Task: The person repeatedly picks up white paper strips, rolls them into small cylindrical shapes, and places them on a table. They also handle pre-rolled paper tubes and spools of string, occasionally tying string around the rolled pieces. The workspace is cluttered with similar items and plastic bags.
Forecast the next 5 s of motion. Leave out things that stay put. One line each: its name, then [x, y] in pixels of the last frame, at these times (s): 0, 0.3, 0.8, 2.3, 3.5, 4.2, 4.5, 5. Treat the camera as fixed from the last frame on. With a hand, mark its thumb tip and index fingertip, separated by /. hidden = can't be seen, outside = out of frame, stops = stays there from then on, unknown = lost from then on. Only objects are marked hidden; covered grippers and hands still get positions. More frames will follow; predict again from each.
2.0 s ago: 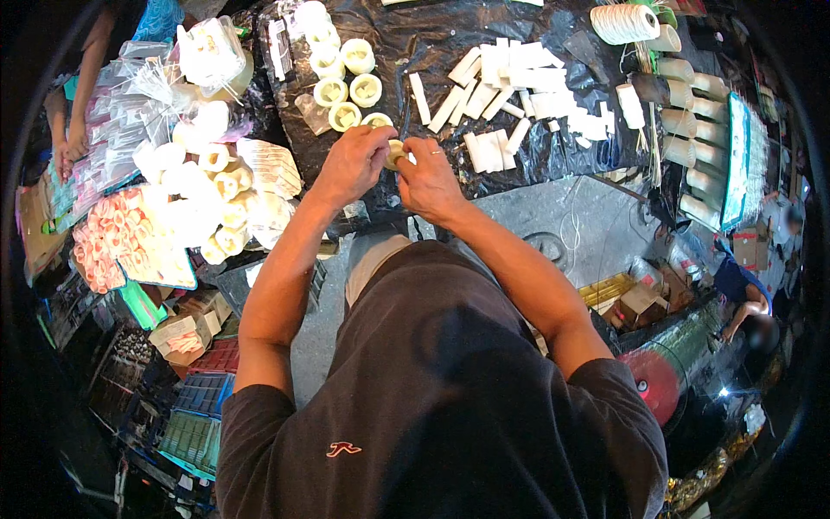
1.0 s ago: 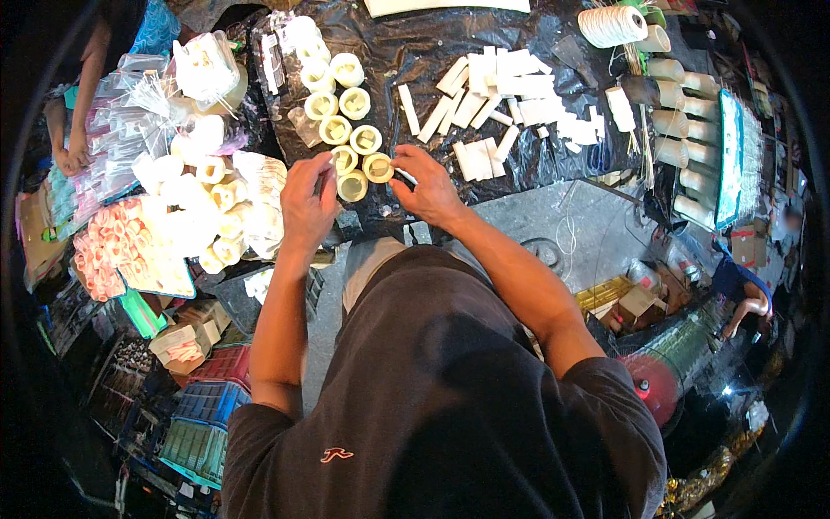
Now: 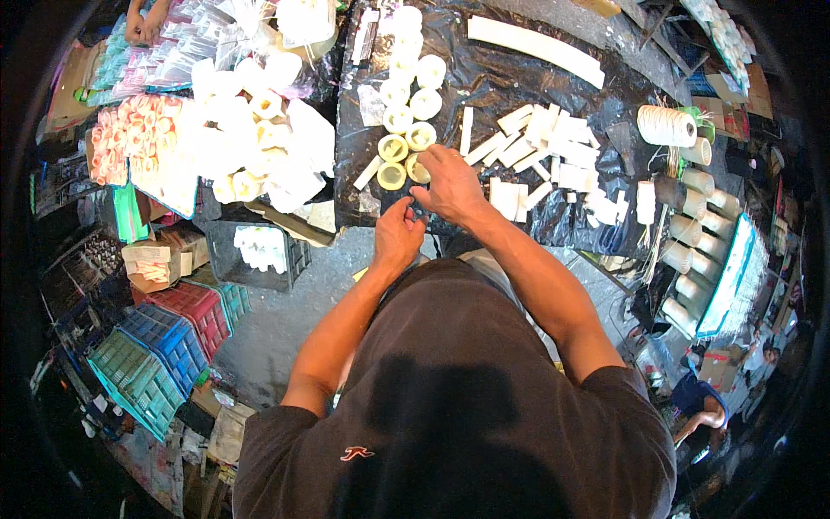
hollow cream wax cylinder: [416, 169] [425, 170] [506, 210] [468, 237] [455, 240] [442, 203] [429, 172] [422, 173]
left hand: [422, 216]/[410, 199] [433, 233]/[419, 215] [487, 227]/[488, 193] [434, 255]/[424, 230] [432, 261]/[428, 225] [436, 212]/[422, 185] [433, 203]/[413, 177] [427, 193]/[421, 180]
right hand: [418, 184]/[422, 158] [429, 193]/[426, 164] [515, 200]/[491, 187] [480, 240]/[483, 221] [473, 241]/[467, 215] [439, 219]/[436, 186] [435, 190]/[426, 163] [438, 184]/[436, 165]

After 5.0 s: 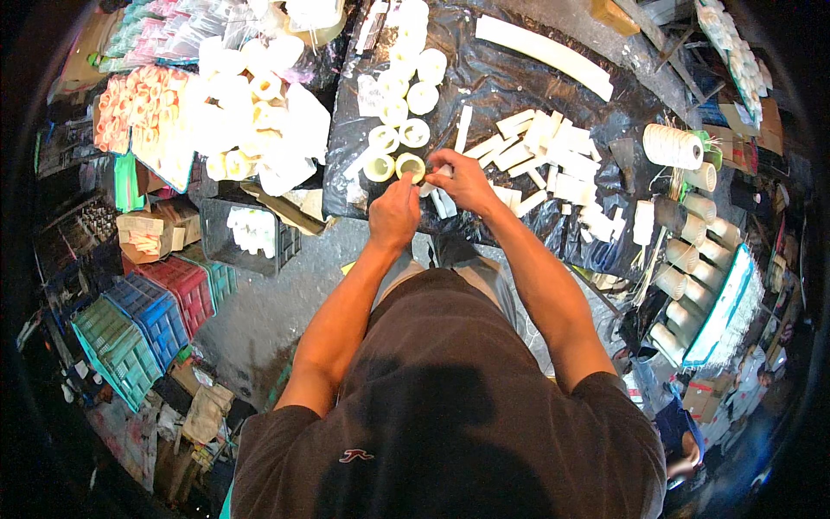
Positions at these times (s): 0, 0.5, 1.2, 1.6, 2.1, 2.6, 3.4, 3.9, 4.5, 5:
short white wax piece: [445, 201] [445, 201] [445, 201] [445, 201] [445, 201] [445, 201] [445, 191] [445, 186] [445, 182] [442, 173]
small white wax piece: [434, 182] [444, 180] [437, 178] [449, 225] [443, 204] [418, 173] [428, 179] [432, 194] [440, 196] [443, 202]
left hand: [416, 187]/[411, 174] [419, 180]/[418, 174] [399, 197]/[410, 180] [394, 173]/[408, 166] [404, 162]/[413, 161] [403, 162]/[419, 162] [409, 167]/[415, 164] [350, 173]/[349, 161] [373, 179]/[370, 165] [370, 181]/[373, 175]
right hand: [428, 179]/[430, 160] [453, 185]/[459, 179] [432, 179]/[436, 169] [447, 208]/[449, 196] [444, 197]/[456, 186] [415, 188]/[422, 174] [412, 193]/[413, 180] [436, 209]/[451, 198] [444, 210]/[456, 193] [448, 216]/[457, 205]

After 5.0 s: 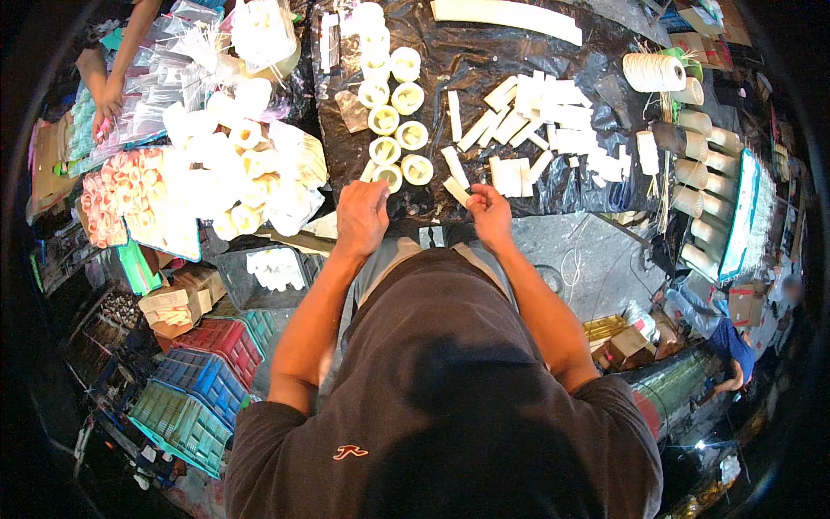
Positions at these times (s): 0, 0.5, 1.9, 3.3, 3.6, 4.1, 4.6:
small white wax piece: [456, 191] [402, 188] [396, 186] hidden hidden hidden hidden
left hand: [384, 195]/[385, 189] [387, 202]/[387, 196] [386, 200]/[387, 194] [372, 190]/[383, 181] [378, 187]/[386, 178] [379, 179]/[389, 171] [383, 174]/[393, 167]
right hand: [466, 203]/[470, 190] [411, 200]/[410, 185] [403, 197]/[400, 182] [391, 198]/[395, 179] [397, 214]/[400, 185] [394, 237]/[396, 230] [342, 199]/[336, 188]

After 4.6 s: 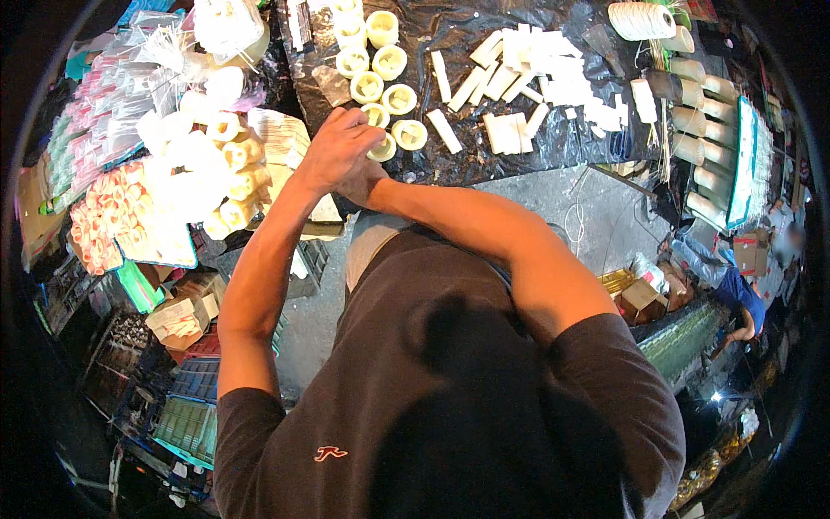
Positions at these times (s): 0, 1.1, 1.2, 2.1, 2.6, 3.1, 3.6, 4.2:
small white wax piece: [536, 121] [524, 94] [524, 95] [535, 118] stops
left hand: [371, 146]/[381, 137] [366, 148]/[371, 142] [368, 147]/[373, 142] [374, 145]/[379, 133] [374, 141]/[379, 133] [374, 145]/[380, 138] [365, 203]/[360, 194] [406, 228]/[397, 219]
right hand: [332, 179]/[325, 169] [525, 104]/[531, 95] [527, 105]/[533, 98] [388, 170]/[390, 163] [402, 167]/[400, 155] [385, 175]/[391, 160] [452, 171]/[450, 150] [436, 100]/[426, 76]

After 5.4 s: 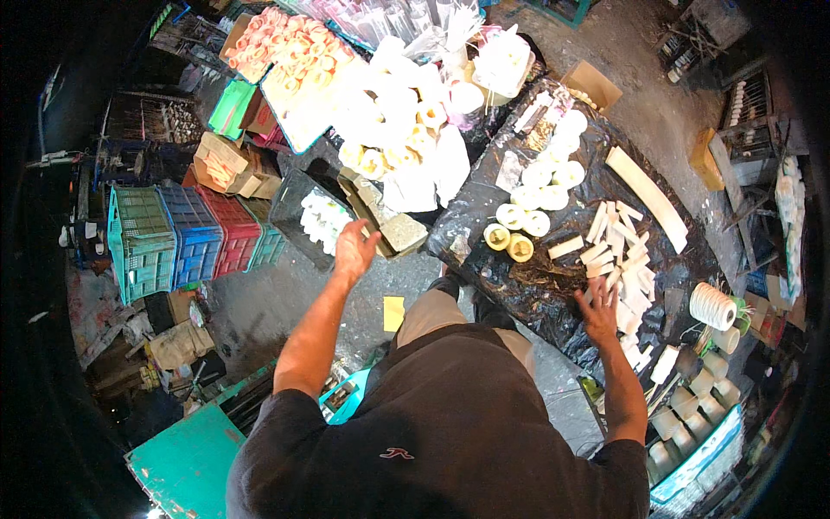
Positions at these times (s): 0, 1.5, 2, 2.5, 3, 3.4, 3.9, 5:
long white wax strip: [651, 195] [651, 195] [647, 195] [646, 190] [649, 203] [652, 208] [654, 281] [559, 316]
long white wax strip: hidden [675, 205] [663, 196] [652, 191] [650, 199] [652, 204] [638, 211] [638, 211]
metal scraper: [673, 306] [673, 306] [673, 306] [673, 306] [673, 306] [673, 306] [675, 293] [591, 337]
left hand: [379, 237]/[367, 225] [611, 307]/[623, 288] [627, 193]/[643, 179] [630, 185]/[637, 175] [632, 209]/[631, 189] [638, 212]/[636, 198] [619, 286]/[635, 256] [564, 333]/[578, 313]
right hand: [584, 307]/[579, 289] [602, 313]/[606, 300] [596, 304]/[598, 286] [603, 304]/[610, 289] [641, 274]/[653, 264] [668, 218]/[679, 222] [671, 294]/[678, 290] [589, 342]/[594, 343]

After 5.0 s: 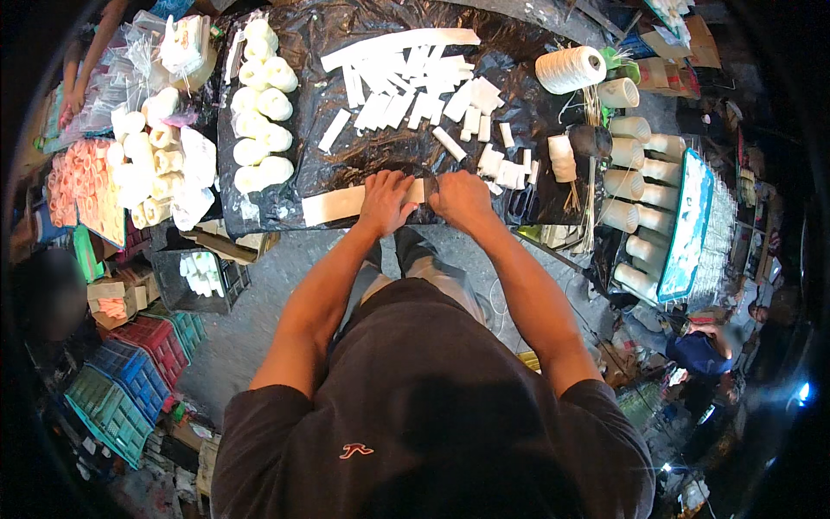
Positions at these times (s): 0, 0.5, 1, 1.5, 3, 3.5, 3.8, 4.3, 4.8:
long white wax strip: [383, 196] [390, 195] [372, 198] [367, 198] [409, 190] stops
metal scraper: [432, 189] [433, 188] [395, 194] [392, 193] [345, 188] [338, 192] [347, 190] [335, 192] [343, 185]
left hand: [415, 205]/[412, 177] [398, 205]/[394, 171] [325, 228]/[311, 193] [320, 227]/[309, 195] [349, 217]/[328, 177] [349, 213]/[332, 172] [347, 217]/[333, 174] [341, 211]/[328, 172] [345, 208]/[331, 168]
right hand: [437, 196]/[447, 193] [439, 190]/[446, 188] [402, 199]/[403, 189] [399, 194]/[402, 191] [350, 196]/[355, 184] [344, 195]/[349, 189] [346, 189]/[355, 186] [336, 197]/[344, 191] [341, 185]/[349, 179]

